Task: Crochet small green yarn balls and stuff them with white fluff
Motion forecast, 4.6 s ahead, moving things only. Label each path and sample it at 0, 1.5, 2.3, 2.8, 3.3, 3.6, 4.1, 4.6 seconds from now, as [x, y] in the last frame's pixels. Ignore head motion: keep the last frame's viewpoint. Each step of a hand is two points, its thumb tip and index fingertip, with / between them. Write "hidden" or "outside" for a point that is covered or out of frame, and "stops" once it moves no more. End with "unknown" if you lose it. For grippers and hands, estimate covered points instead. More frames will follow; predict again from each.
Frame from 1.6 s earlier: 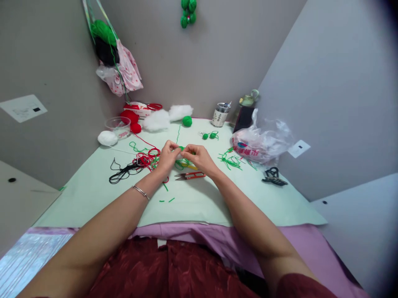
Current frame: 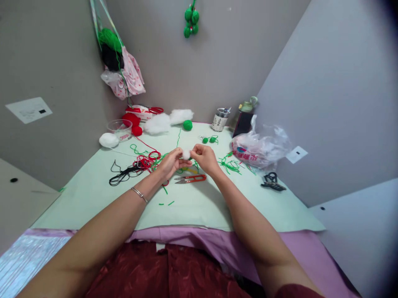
right hand: [190, 153]/[194, 157] [188, 154]/[193, 159] [188, 152]/[192, 157] [185, 158]/[187, 162] [189, 151]/[192, 157] [184, 155]/[188, 161] [187, 152]/[190, 158] [183, 152]/[185, 159]

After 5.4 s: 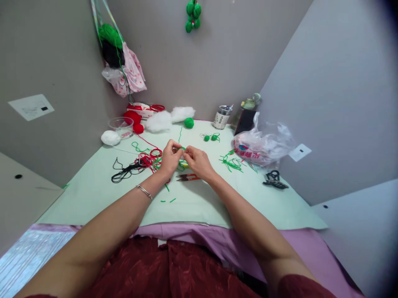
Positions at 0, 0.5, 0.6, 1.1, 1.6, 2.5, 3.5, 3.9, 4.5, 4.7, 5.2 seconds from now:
left hand: [183, 151]/[179, 148] [191, 150]/[183, 148] [192, 151]/[183, 149] [182, 150]/[177, 147] [183, 149]/[183, 146] [191, 152]/[185, 149] [189, 151]/[184, 150] [185, 146]/[185, 148] stops
right hand: [185, 155]/[186, 158] [188, 149]/[191, 155] [189, 149]/[191, 154] [183, 155]/[184, 159] [189, 152]/[188, 148] [190, 152]/[192, 157] [189, 153]/[190, 157] stops

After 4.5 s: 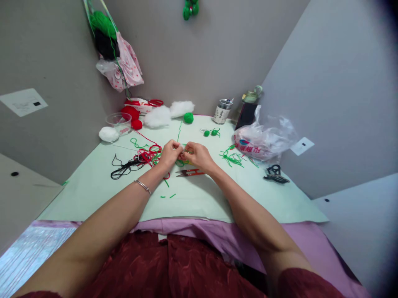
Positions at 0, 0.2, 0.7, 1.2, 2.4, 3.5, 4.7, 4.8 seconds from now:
right hand: [185, 154]/[188, 155] [184, 151]/[187, 154] [186, 148]/[187, 153] [186, 144]/[189, 151] [189, 146]/[188, 150] [184, 152]/[183, 155] [182, 144]/[186, 154] [180, 147]/[182, 155]

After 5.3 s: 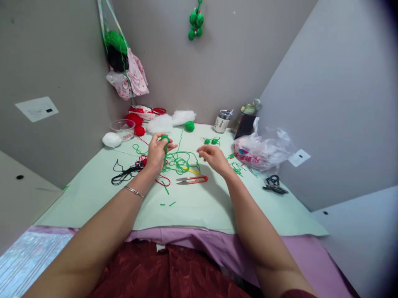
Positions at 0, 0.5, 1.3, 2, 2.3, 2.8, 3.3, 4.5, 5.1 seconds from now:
small green crocheted ball: [165, 139] [162, 138] [181, 148] [184, 150] [183, 151] [183, 150] [177, 147] [183, 151] [183, 152]
yellow crochet hook: [193, 171] [194, 161] [204, 164] [202, 164] [202, 165] [198, 172] [193, 182] [202, 165] [194, 174]
left hand: [169, 140]/[166, 137] [166, 139]/[165, 135] [183, 149]/[184, 147] [186, 152]/[187, 148] [187, 151]/[187, 151] [183, 152]/[186, 151] [181, 144]/[181, 144] [183, 153]/[186, 148] [183, 154]/[185, 151]
right hand: [200, 153]/[194, 154] [197, 165]/[191, 165] [196, 157]/[191, 160] [192, 155]/[189, 160] [189, 154]/[187, 160] [182, 160]/[183, 165] [178, 173]/[174, 182] [188, 157]/[184, 159] [184, 160]/[184, 164]

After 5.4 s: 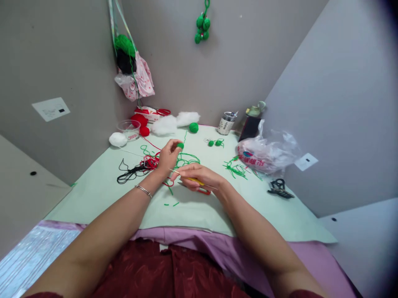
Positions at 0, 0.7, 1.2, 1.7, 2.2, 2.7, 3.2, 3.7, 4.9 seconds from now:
small green crocheted ball: [180, 147] [186, 148] [188, 151] [191, 153] [186, 155] [191, 153] [186, 156] [187, 153] [186, 164]
yellow crochet hook: [193, 180] [192, 167] hidden hidden hidden hidden [215, 171] stops
left hand: [181, 148]/[181, 144] [188, 148]/[190, 146] [188, 151]/[188, 148] [194, 153]/[192, 151] [188, 149]/[189, 151] [195, 155]/[193, 152] [189, 150]/[189, 149] [191, 153]/[191, 150] [167, 117]/[164, 114]
right hand: [181, 170]/[174, 179] [183, 156]/[184, 165] [192, 151]/[194, 154] [191, 154]/[195, 161] [190, 160]/[188, 165] [194, 155]/[195, 160] [188, 160]/[187, 163] [190, 156]/[190, 163] [184, 138]/[182, 141]

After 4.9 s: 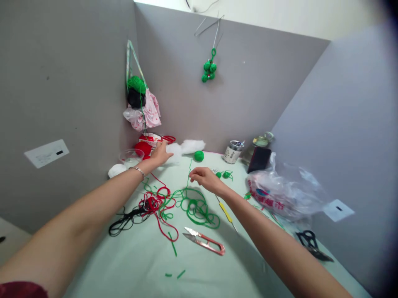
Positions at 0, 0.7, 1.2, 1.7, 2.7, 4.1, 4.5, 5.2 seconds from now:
small green crocheted ball: [193, 206] [193, 206] [193, 206] [195, 203] [199, 195] [189, 209] [183, 205] [193, 196]
small tuft of white fluff: hidden hidden [179, 165] [167, 189] [180, 198] [190, 204] [181, 201] [183, 190]
left hand: [173, 148]/[170, 144] [177, 149]/[178, 150] [177, 164]/[175, 163] [175, 174]/[175, 178] [188, 187]/[189, 188] [193, 200]/[198, 194] [186, 198]/[190, 190] [187, 191]/[184, 184]
right hand: [191, 176]/[189, 178] [177, 154]/[172, 153] [188, 185]/[185, 166] [197, 200]/[191, 192] [203, 193]/[206, 201] [189, 205]/[191, 211] [183, 213]/[188, 215] [198, 196]/[198, 192]

